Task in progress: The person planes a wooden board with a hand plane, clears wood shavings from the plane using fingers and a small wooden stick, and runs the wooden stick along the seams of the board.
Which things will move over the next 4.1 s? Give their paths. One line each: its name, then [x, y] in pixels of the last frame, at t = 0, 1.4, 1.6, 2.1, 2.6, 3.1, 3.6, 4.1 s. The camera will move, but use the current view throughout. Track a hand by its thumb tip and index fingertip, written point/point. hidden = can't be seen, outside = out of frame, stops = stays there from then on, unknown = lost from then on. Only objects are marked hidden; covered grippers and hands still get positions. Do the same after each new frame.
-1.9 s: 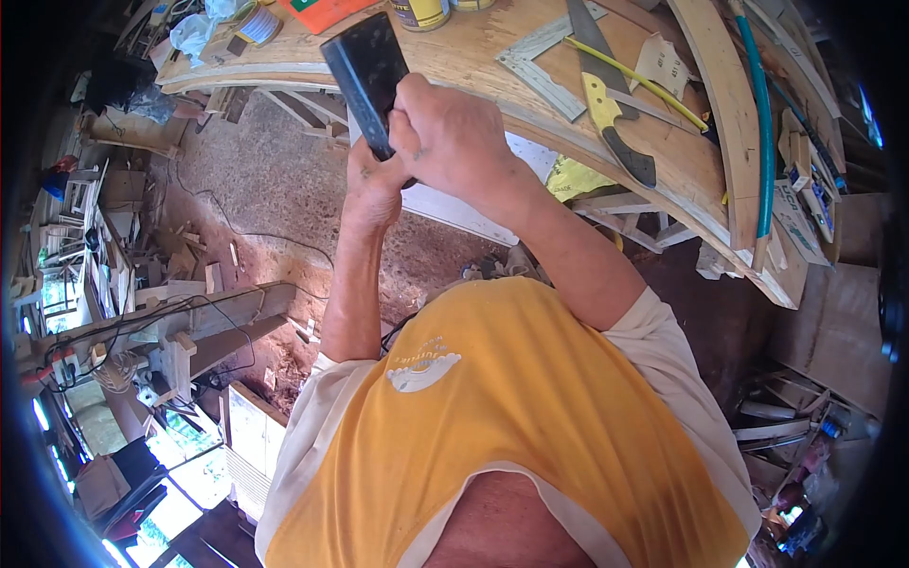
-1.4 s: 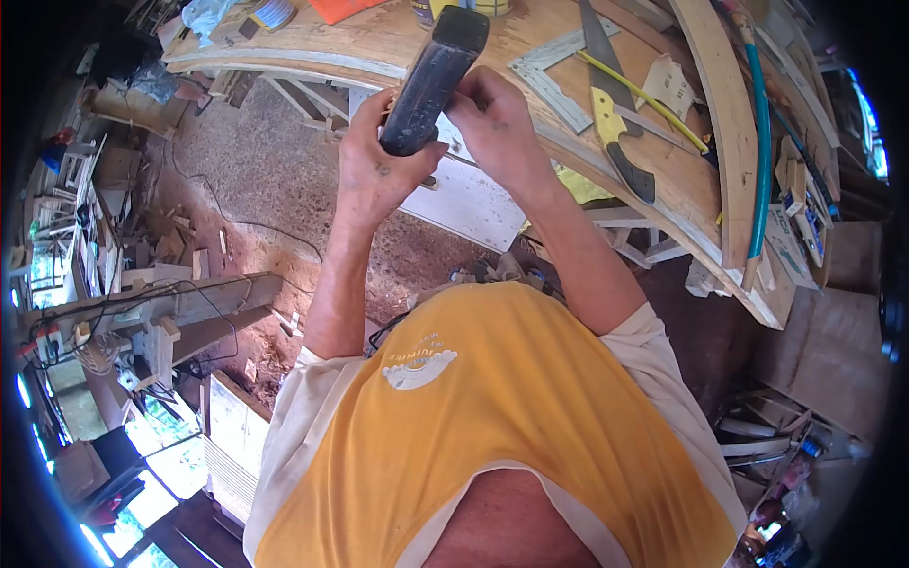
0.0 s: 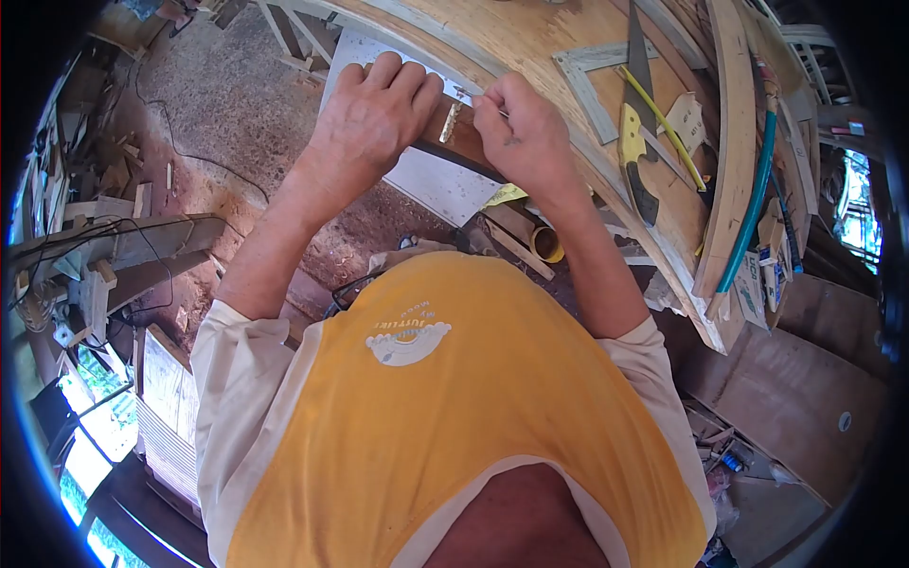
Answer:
black wooden hand plane: [438, 128] [396, 60] [392, 61] [394, 47] [382, 50] [385, 41] [392, 30] [384, 27]
long metal nail: [480, 102] hidden [444, 73] [431, 69] [418, 66] [420, 54] [429, 47] [439, 39]
left hand: [409, 111]/[426, 83] [426, 131]/[430, 108] [430, 119]/[434, 97] [441, 113]/[441, 90] [424, 114]/[427, 84] [430, 104]/[429, 82] [442, 102]/[433, 77] [435, 89]/[433, 66]
right hand: [475, 106]/[493, 106] [427, 90]/[429, 89] [468, 71]/[478, 72] [463, 70]/[481, 76] [447, 58]/[440, 67] [430, 57]/[439, 57] [415, 63]/[425, 57] [450, 50]/[462, 43]

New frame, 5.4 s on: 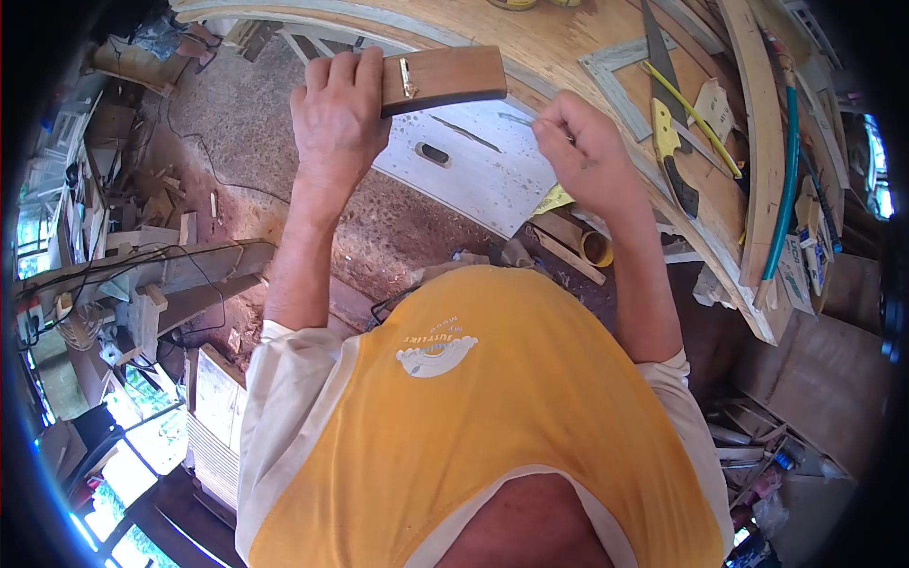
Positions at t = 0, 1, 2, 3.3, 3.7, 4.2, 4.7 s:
black wooden hand plane: [415, 80] [429, 128] [546, 26] [564, 3] stops
long metal nail: [520, 121] hidden [611, 181] hidden hidden hidden hidden
long tapered plywood board: [764, 142] [764, 142] [764, 142] [764, 142] [771, 120] [807, 153] [770, 76]
broom with teal handle: [793, 170] [793, 170] [793, 170] [793, 170] [790, 175] [828, 198] [836, 188]
left hand: [378, 104]/[379, 51] [394, 136]/[403, 110] [521, 61]/[495, 40] [734, 149]/[742, 135] [757, 147]/[750, 139] [790, 108]/[786, 110] [776, 40]/[771, 40]
right hand: [536, 126]/[544, 132] [457, 157]/[461, 139] [619, 196]/[624, 184] [753, 264]/[789, 250] [749, 285]/[786, 266] [805, 298]/[827, 277] [827, 304]/[837, 281]

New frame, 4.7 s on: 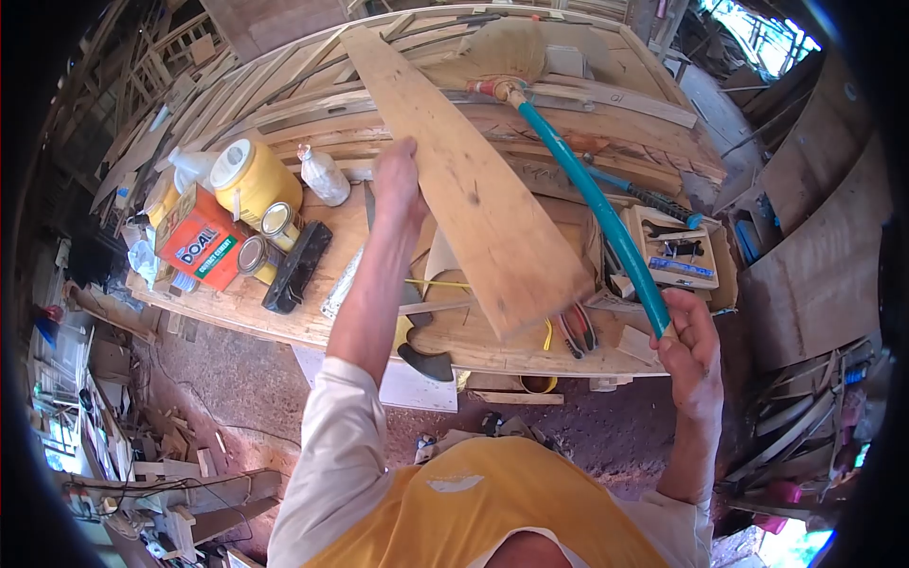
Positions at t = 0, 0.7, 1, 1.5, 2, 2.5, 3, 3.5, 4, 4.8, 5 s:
long tapered plywood board: [452, 170] [511, 160] stops
broom with teal handle: [591, 193] [626, 187] [662, 232] stops
blue tape measure with yellow blade: [524, 281] [524, 281] [530, 282] [559, 362] [536, 376] [528, 436] [520, 425] [559, 400] [604, 361] [523, 315] [524, 315]
red and black pliers: [575, 321] [575, 321] [575, 321] [575, 321] [575, 321] [575, 321] [575, 321] [575, 321] [564, 306] [496, 292] [451, 271]
torn piece of printed sandpaper: [440, 256] [440, 256] [440, 256] [440, 256] [440, 256] [440, 256] [440, 256] [440, 256] [440, 256] [468, 228] [458, 233]
thin wooden strip: [433, 305] [433, 305] [433, 305] [433, 305] [433, 305] [433, 305] [433, 305] [433, 305] [433, 305] [392, 295] [389, 303]
left hand: [411, 141]/[423, 137] [452, 148]/[450, 143] [519, 294]/[541, 256] [540, 375]/[580, 362] [495, 375]/[476, 315] [508, 397]/[517, 384] [504, 406]/[511, 403] [548, 387]/[553, 377] [565, 353]/[561, 327] [485, 276]/[491, 269] [509, 270]/[513, 264]
right hand: [662, 341]/[667, 296] [712, 287]/[723, 273] [598, 328]/[609, 311] [590, 322]/[533, 330] [542, 373]/[518, 354] [520, 419]/[505, 424] [518, 407]/[500, 396] [565, 374]/[559, 361] [607, 354]/[614, 343] [533, 316]/[550, 303] [585, 327]/[595, 320]

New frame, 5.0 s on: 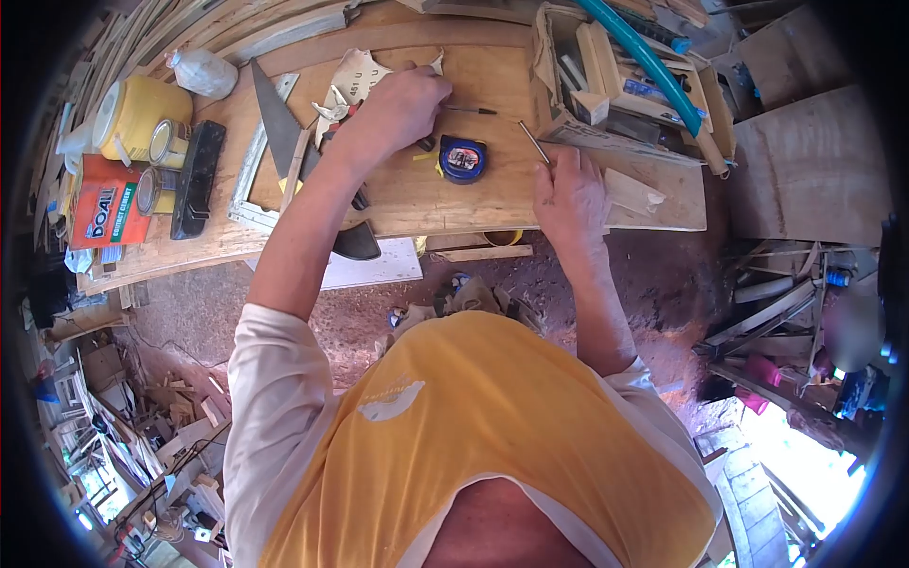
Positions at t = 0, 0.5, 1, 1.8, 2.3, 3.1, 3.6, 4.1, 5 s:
red and black pliers: [348, 121] [342, 134] [342, 134] [342, 137] [385, 121] [386, 119] [386, 119] [386, 119] hidden
hand saw with yellow and black handle: [288, 163] [288, 163] [288, 163] [269, 177] [275, 182] [275, 182] [275, 182] [275, 182] hidden
torn piece of printed sandpaper: [364, 75] [364, 75] [364, 75] [349, 86] [355, 89] [349, 100] [349, 100] hidden hidden
left hand: [433, 106]/[437, 98] [470, 153]/[469, 135] [291, 346]/[254, 328] [269, 248]/[261, 234] [341, 201]/[338, 198] [303, 312]/[295, 313] [437, 411]/[432, 412] [477, 533]/[482, 542] [488, 538]/[502, 549]
right hand: [543, 167]/[555, 158] [540, 168]/[550, 166] [361, 267]/[366, 233] [331, 155]/[364, 104] [372, 92]/[401, 61] [302, 299]/[291, 293] [358, 434]/[351, 430] [454, 367]/[451, 357] [369, 538]/[358, 543]

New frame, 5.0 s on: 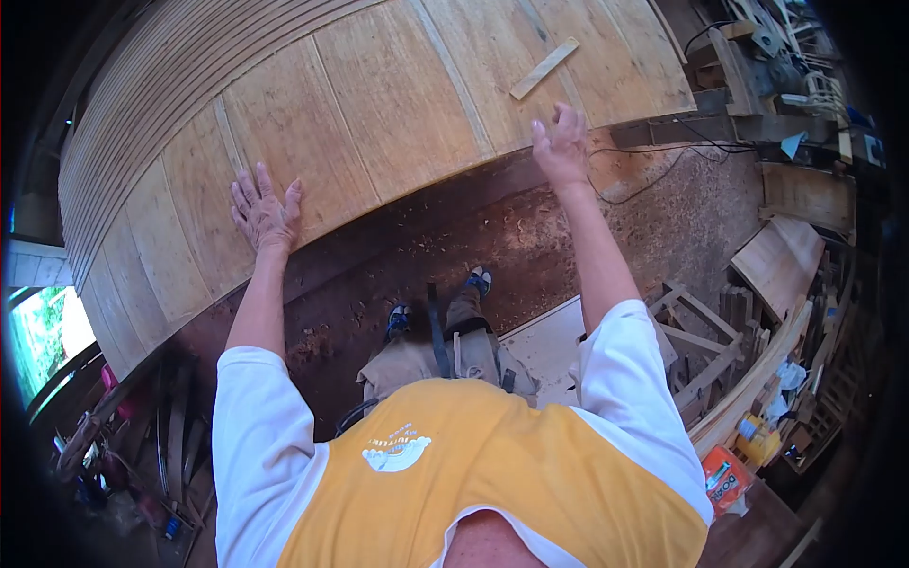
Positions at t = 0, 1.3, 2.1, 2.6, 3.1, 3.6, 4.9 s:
right hand: [536, 124]/[557, 104] [544, 74]/[561, 65] [477, 106]/[493, 77] [477, 104]/[492, 77] [481, 110]/[490, 94] [477, 108]/[490, 91] [534, 78]/[557, 89]

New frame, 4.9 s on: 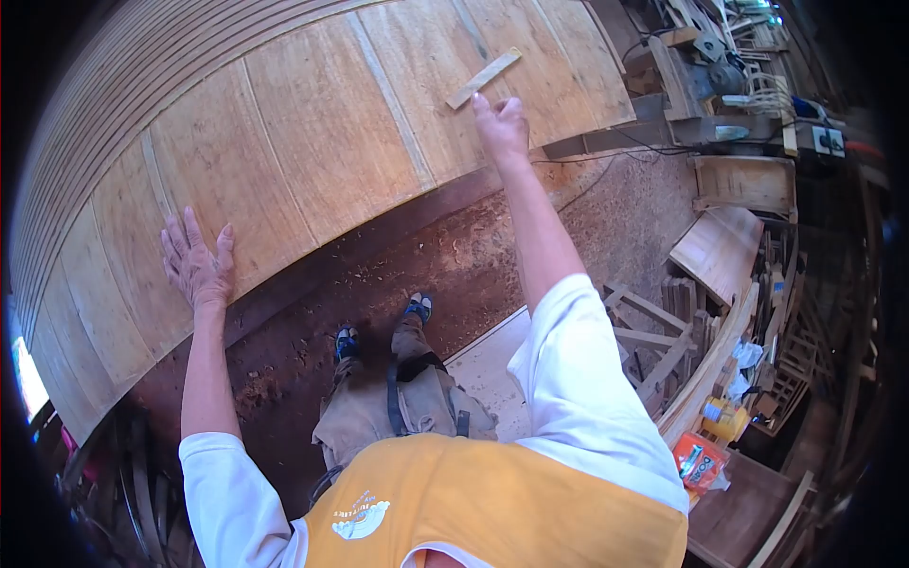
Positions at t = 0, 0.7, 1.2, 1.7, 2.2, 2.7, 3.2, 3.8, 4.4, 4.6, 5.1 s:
flat wooden stick with yellowish tip: [483, 78] [463, 134] [448, 131] [436, 118] [441, 117] [450, 122] [435, 115] [451, 135] [437, 117] [446, 136] [447, 149]
right hand: [475, 100]/[498, 109] [476, 142]/[490, 146] [456, 130]/[484, 131] [439, 117]/[473, 110] [443, 113]/[480, 107] [453, 119]/[483, 109] [444, 118]/[479, 104] [457, 140]/[491, 142] [443, 116]/[480, 104] [453, 135]/[488, 121] [450, 149]/[490, 139]

